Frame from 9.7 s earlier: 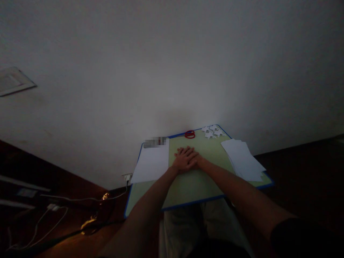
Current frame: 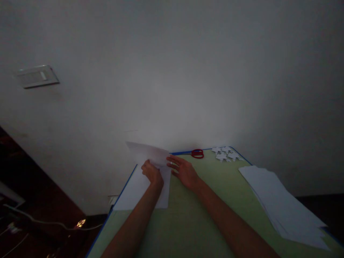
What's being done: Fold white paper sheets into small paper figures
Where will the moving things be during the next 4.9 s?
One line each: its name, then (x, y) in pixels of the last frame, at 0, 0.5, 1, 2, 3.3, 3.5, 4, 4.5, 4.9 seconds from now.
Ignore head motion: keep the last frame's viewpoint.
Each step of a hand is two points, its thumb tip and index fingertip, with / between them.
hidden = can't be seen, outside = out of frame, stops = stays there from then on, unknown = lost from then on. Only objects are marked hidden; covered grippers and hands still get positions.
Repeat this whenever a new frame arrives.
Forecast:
white paper sheet: (152, 156) (143, 160) (136, 149) (174, 182) (189, 184) (189, 185) (185, 187) (187, 187) (192, 186)
right hand: (175, 159)/(170, 157) (151, 168)/(153, 156) (147, 143)/(148, 145) (198, 205)/(184, 202) (197, 160)/(189, 154) (192, 169)/(180, 165) (183, 181)/(176, 170) (178, 179)/(177, 160) (176, 179)/(176, 162)

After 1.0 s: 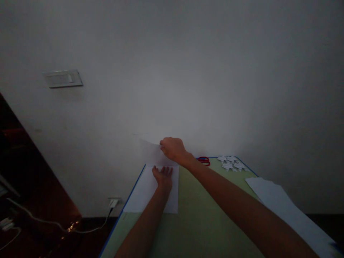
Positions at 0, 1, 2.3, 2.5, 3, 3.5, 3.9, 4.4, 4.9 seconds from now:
white paper sheet: (156, 151) (191, 185) (203, 189) (203, 189) (199, 191) (201, 192) (206, 190) (207, 190) (207, 185)
left hand: (155, 166)/(157, 165) (175, 158)/(181, 161) (186, 163)/(186, 163) (184, 159)/(191, 165) (188, 167)/(185, 164) (189, 167)/(186, 163) (189, 167)/(190, 166) (189, 167)/(187, 164) (189, 166)/(185, 161)
right hand: (163, 146)/(163, 148) (214, 209)/(201, 205) (209, 167)/(201, 160) (203, 175)/(192, 170) (195, 185)/(188, 174) (190, 183)/(189, 165) (189, 183)/(189, 167) (188, 197)/(187, 168) (192, 189)/(187, 167)

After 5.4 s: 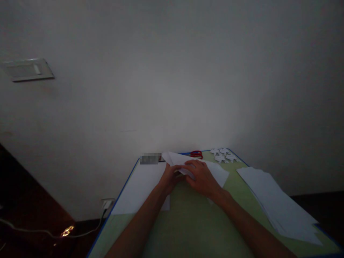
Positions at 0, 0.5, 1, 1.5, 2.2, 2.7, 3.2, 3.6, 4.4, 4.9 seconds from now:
white paper sheet: (196, 172) (196, 168) (195, 165) (190, 157) (191, 153) (191, 156) (189, 153) (191, 151) (195, 149) (197, 148)
left hand: (182, 167)/(176, 158) (183, 166)/(177, 157) (177, 158)/(175, 157) (182, 152)/(171, 142) (180, 117)/(176, 117) (171, 112)/(171, 115) (165, 110)/(166, 115) (169, 112)/(171, 122) (169, 111)/(164, 110) (167, 110)/(163, 109)
right hand: (188, 176)/(180, 167) (188, 171)/(183, 170) (188, 169)/(184, 169) (194, 152)/(193, 153) (192, 134)/(191, 108) (191, 129)/(187, 120) (188, 138)/(191, 131) (190, 130)/(194, 130) (191, 129)/(189, 128) (193, 127)/(185, 121)

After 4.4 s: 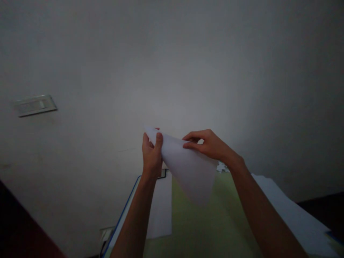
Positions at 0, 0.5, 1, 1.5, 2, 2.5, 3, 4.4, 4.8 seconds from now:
white paper sheet: (190, 164) (191, 163) (193, 161) (194, 160) (193, 157) (194, 159) (194, 155) stops
left hand: (161, 132)/(157, 130) (159, 131)/(156, 130) (150, 131)/(154, 129) (148, 131)/(151, 131) (149, 132)/(152, 132) (146, 132)/(149, 133) (152, 132)/(154, 132) (149, 132)/(151, 133) (151, 132)/(153, 134)
right hand: (184, 146)/(181, 145) (184, 143)/(177, 139) (188, 142)/(181, 140) (189, 143)/(181, 140) (189, 144)/(182, 141) (188, 143)/(182, 141) (192, 140)/(185, 138) stops

